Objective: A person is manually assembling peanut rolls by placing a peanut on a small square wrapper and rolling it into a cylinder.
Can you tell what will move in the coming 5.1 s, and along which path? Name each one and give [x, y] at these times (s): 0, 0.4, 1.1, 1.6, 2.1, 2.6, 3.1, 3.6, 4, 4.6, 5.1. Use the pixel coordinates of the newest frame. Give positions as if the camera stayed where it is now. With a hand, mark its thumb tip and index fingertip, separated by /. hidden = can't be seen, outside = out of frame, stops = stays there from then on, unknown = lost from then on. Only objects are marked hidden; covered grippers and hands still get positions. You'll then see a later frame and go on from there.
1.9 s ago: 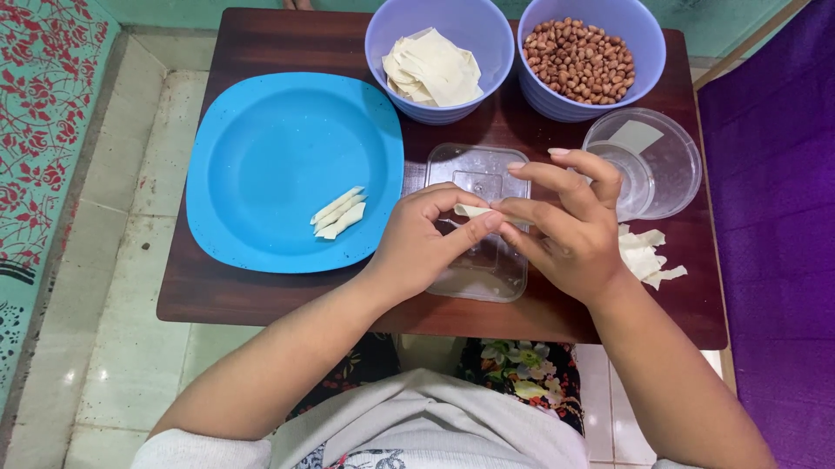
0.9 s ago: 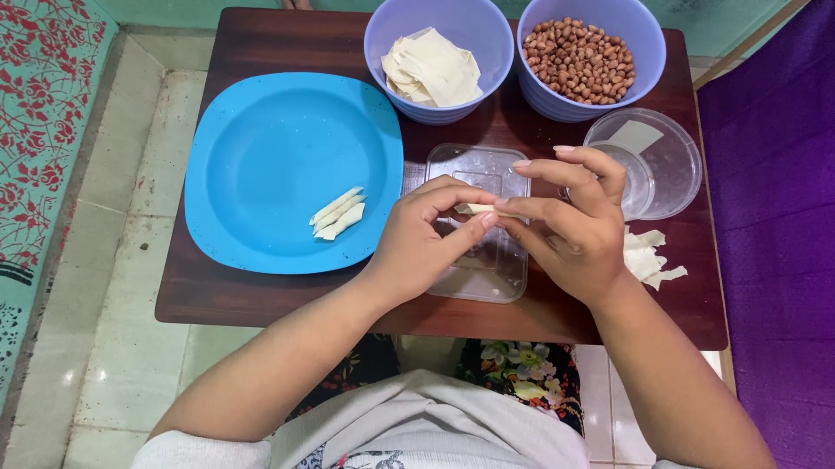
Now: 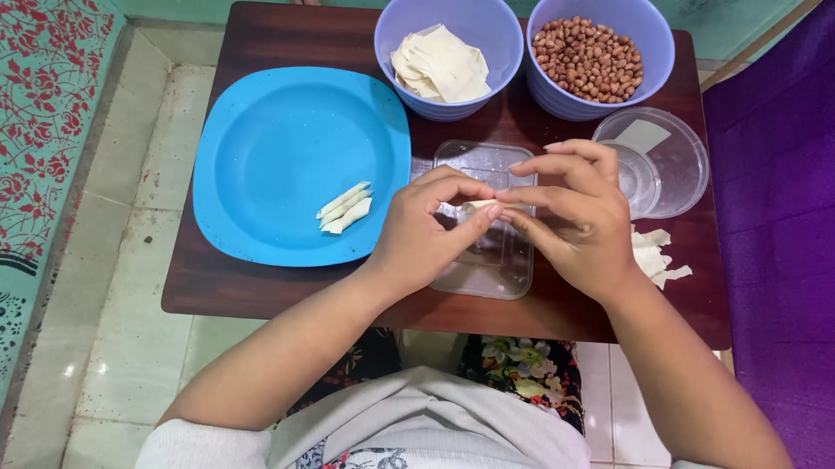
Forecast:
rolled white pastry wrapper: [485, 205] [426, 199] [314, 186] [319, 193] [320, 195] [321, 192] [331, 198] stops
white pastry wrapper: hidden hidden hidden hidden hidden hidden hidden hidden hidden [465, 135] [480, 223]
left hand: [491, 217]/[491, 200] [425, 212]/[428, 191] [311, 194]/[310, 189] [314, 202]/[312, 199] [310, 193]/[308, 190] [312, 196]/[310, 191] [376, 174]/[370, 170] [398, 35]/[393, 32] [404, 35]/[393, 34] [459, 97]/[463, 99] [462, 213]/[482, 190]
right hand: [499, 216]/[504, 200] [443, 210]/[438, 191] [329, 184]/[327, 182] [337, 185]/[334, 187] [339, 182]/[335, 178] [346, 183]/[342, 179] [426, 108]/[424, 95] [446, 39]/[434, 25] [443, 48]/[441, 31] [468, 134]/[466, 110] [505, 217]/[497, 206]

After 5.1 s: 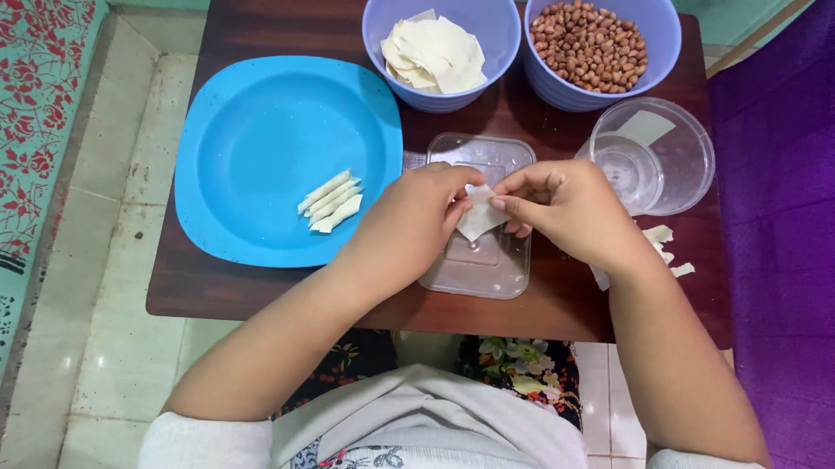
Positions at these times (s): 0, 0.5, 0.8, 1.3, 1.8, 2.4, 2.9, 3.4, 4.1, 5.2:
white pastry wrapper: [480, 215] [479, 234] [477, 239] [482, 231] [485, 225] [477, 225] [470, 226] [470, 226] [474, 217] [480, 218]
left hand: [462, 204]/[483, 181] [459, 212]/[475, 199] [454, 229]/[458, 223] [473, 238]/[467, 224] [475, 235]/[470, 226] [539, 159]/[533, 143] unknown
right hand: [505, 208]/[497, 197] [506, 223]/[495, 201] [490, 251]/[482, 216] [497, 252]/[492, 214] [500, 255]/[494, 224] [606, 132]/[610, 106] [577, 72]/[584, 52] [601, 60]/[601, 42] [481, 233]/[472, 223] [487, 246]/[486, 232]

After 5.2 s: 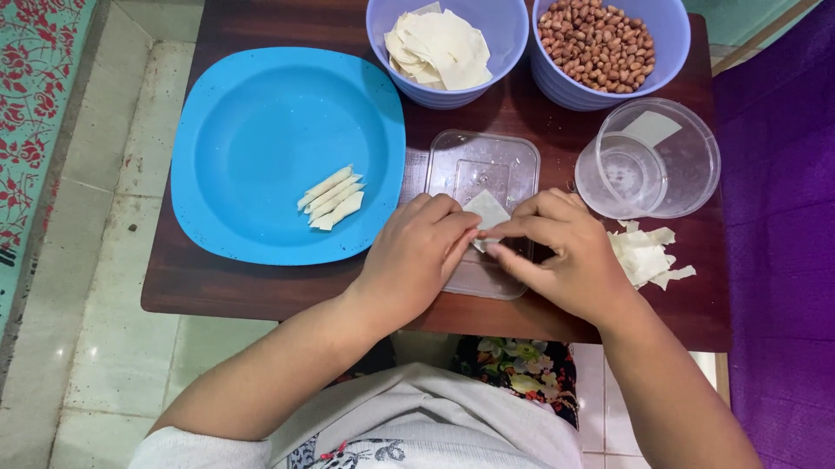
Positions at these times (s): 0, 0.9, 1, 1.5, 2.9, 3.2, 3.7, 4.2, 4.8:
left hand: [473, 228]/[477, 228] [475, 241]/[487, 234] [477, 240]/[487, 235] stops

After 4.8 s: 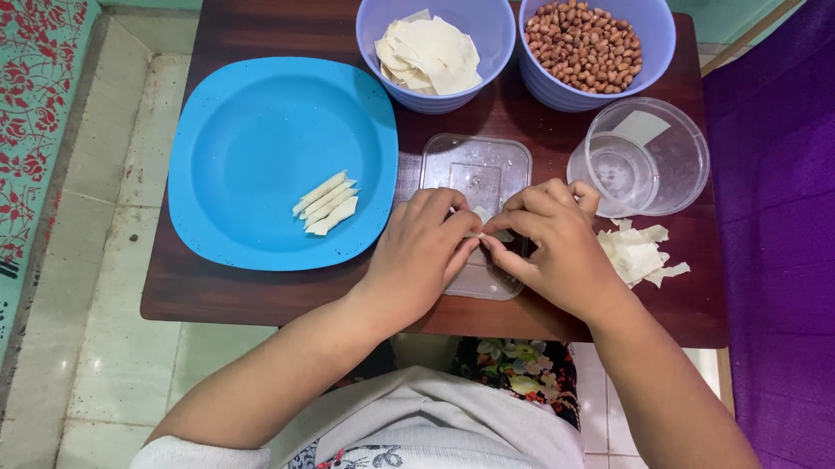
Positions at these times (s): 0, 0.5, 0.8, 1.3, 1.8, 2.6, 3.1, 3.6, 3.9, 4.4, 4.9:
left hand: [477, 237]/[476, 231] [477, 232]/[471, 230] [476, 236]/[474, 226] [476, 232]/[473, 227] [474, 234]/[473, 225] [473, 234]/[473, 228] [470, 232]/[471, 229] [470, 235]/[471, 230] [472, 234]/[472, 228] [520, 184]/[515, 173] [720, 45]/[711, 70]
right hand: [487, 240]/[491, 233] [487, 241]/[489, 230] [487, 238]/[489, 226] [536, 216]/[530, 199] [589, 159]/[616, 190] [551, 218]/[520, 203] [506, 240]/[484, 221] [487, 243]/[481, 217] [486, 244]/[483, 216] [493, 244]/[490, 226] [497, 250]/[494, 217]

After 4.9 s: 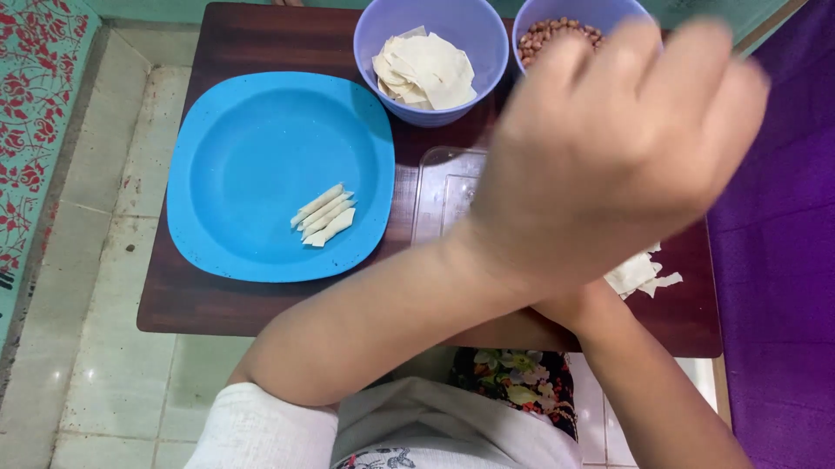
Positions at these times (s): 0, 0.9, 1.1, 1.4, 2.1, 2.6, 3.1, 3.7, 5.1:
left hand: [705, 66]/[697, 89] [498, 207]/[484, 215] [467, 236]/[463, 229] [468, 235]/[463, 236] [471, 238]/[471, 231] [474, 230]/[471, 227] [473, 227]/[471, 226] [474, 226]/[472, 224] [484, 231]/[492, 225]
right hand: [495, 256]/[492, 224] [484, 250]/[488, 238] [482, 244]/[475, 229] [482, 241]/[472, 222] [484, 241]/[480, 228] [483, 240]/[480, 222] [483, 235]/[482, 219] [481, 236]/[484, 223] [489, 224]/[488, 216]

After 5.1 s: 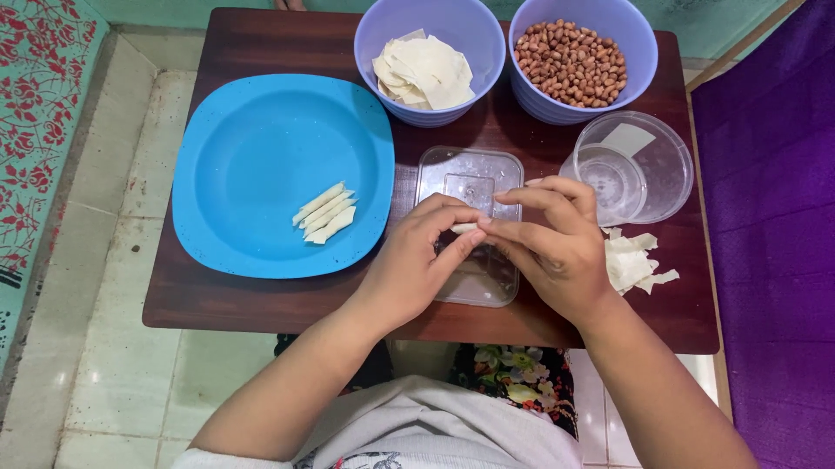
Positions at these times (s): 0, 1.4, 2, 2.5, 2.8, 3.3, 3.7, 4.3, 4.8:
white pastry wrapper: [475, 228] [483, 229] [483, 229] [480, 231] [482, 232] [479, 234] [459, 246] [311, 186] [310, 196]
left hand: [480, 235]/[487, 229] [480, 232]/[486, 225] [483, 235]/[486, 222] [481, 232]/[484, 224] [477, 228]/[483, 229] [484, 239]/[483, 232] [443, 258]/[445, 246] [309, 196]/[305, 191] [298, 208]/[294, 201]
right hand: [485, 228]/[484, 220] [487, 229]/[495, 212] [486, 227]/[490, 214] [485, 226]/[489, 212] [484, 231]/[486, 219] [487, 233]/[487, 225] [463, 261]/[460, 240] [329, 189]/[321, 180] [327, 193]/[324, 189]

